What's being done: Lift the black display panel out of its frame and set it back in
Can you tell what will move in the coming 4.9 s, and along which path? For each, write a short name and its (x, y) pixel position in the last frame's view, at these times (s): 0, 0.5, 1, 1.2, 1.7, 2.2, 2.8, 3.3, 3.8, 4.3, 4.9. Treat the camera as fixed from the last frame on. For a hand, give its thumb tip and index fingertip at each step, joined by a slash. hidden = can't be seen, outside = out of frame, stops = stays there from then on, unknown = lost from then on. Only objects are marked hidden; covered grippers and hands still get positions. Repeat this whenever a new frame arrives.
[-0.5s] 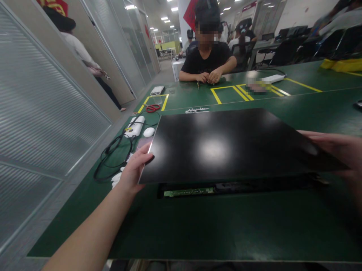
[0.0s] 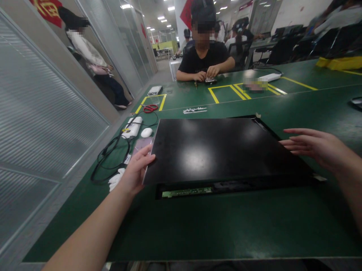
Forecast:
black display panel: (218, 148) (222, 150) (224, 150) stops
left hand: (157, 157)/(163, 143) (167, 159)/(170, 146) (170, 159)/(171, 145) (170, 158)/(171, 145) (170, 158)/(168, 145) (170, 159)/(166, 146) (170, 161)/(166, 149) (170, 161)/(165, 147) (170, 162)/(166, 147) (172, 161)/(166, 145) (172, 160)/(167, 145)
right hand: (295, 138)/(286, 132) (294, 137)/(286, 132) (292, 139)/(285, 134) (288, 142)/(283, 136) (286, 143)/(281, 140) stops

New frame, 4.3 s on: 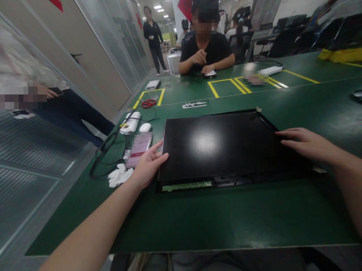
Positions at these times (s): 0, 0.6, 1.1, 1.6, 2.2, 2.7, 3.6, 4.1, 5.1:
left hand: (172, 156)/(165, 140) (172, 155)/(166, 140) (170, 155)/(166, 143) (171, 157)/(168, 144) (170, 158)/(169, 146) (169, 158)/(169, 146) (174, 171)/(175, 150) (173, 186)/(182, 172) (164, 186)/(170, 180)

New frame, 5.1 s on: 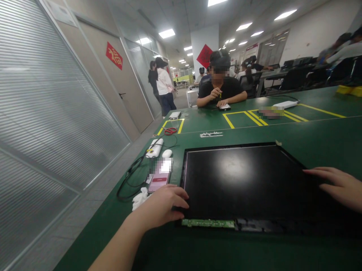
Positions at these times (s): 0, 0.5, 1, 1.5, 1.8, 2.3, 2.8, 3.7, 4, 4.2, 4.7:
left hand: (183, 218)/(189, 212) (183, 218)/(193, 213) (183, 216)/(197, 214) (182, 215)/(197, 210) (181, 215)/(197, 207) (180, 214)/(198, 208) (180, 212)/(199, 211) (185, 189)/(185, 174) (183, 190)/(188, 176) (182, 188)/(188, 173) (183, 182)/(179, 171)

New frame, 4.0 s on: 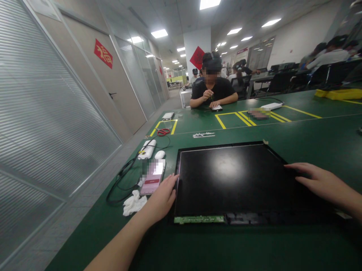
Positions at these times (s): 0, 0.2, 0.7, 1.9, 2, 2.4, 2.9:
black display panel: (233, 180) (233, 179) (232, 177) (232, 176) (231, 177) (231, 176) (234, 171)
left hand: (176, 191)/(181, 176) (175, 189)/(181, 174) (175, 183)/(172, 171) (177, 177)/(181, 172) unknown
right hand: (299, 180)/(286, 167) (298, 180)/(286, 167) (297, 179)/(286, 168) (297, 179)/(285, 168) (297, 179)/(285, 168) (296, 177)/(284, 163) (296, 170)/(291, 163)

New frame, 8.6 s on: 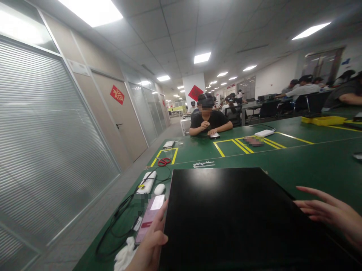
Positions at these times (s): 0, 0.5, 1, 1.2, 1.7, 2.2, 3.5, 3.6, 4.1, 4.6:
black display panel: (231, 215) (231, 215) (229, 217) (229, 214) (233, 214) (236, 217) stops
left hand: (163, 241)/(168, 199) (165, 241)/(169, 200) (169, 237)/(168, 200) (175, 232)/(173, 200) (180, 233)/(177, 201) (183, 238)/(181, 210) (186, 240)/(182, 214) (186, 240)/(182, 212) (187, 239)/(183, 215) (187, 238)/(183, 216)

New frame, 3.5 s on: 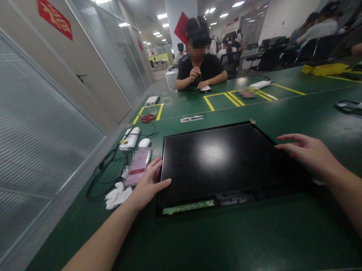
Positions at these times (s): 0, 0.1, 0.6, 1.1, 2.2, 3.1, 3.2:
left hand: (171, 180)/(167, 162) (171, 180)/(167, 160) (172, 179)/(168, 163) (171, 179)/(169, 163) (170, 175)/(163, 154) stops
right hand: (281, 146)/(278, 140) (280, 146)/(278, 140) (280, 148)/(276, 144) (280, 148)/(276, 144) (280, 153)/(274, 147) stops

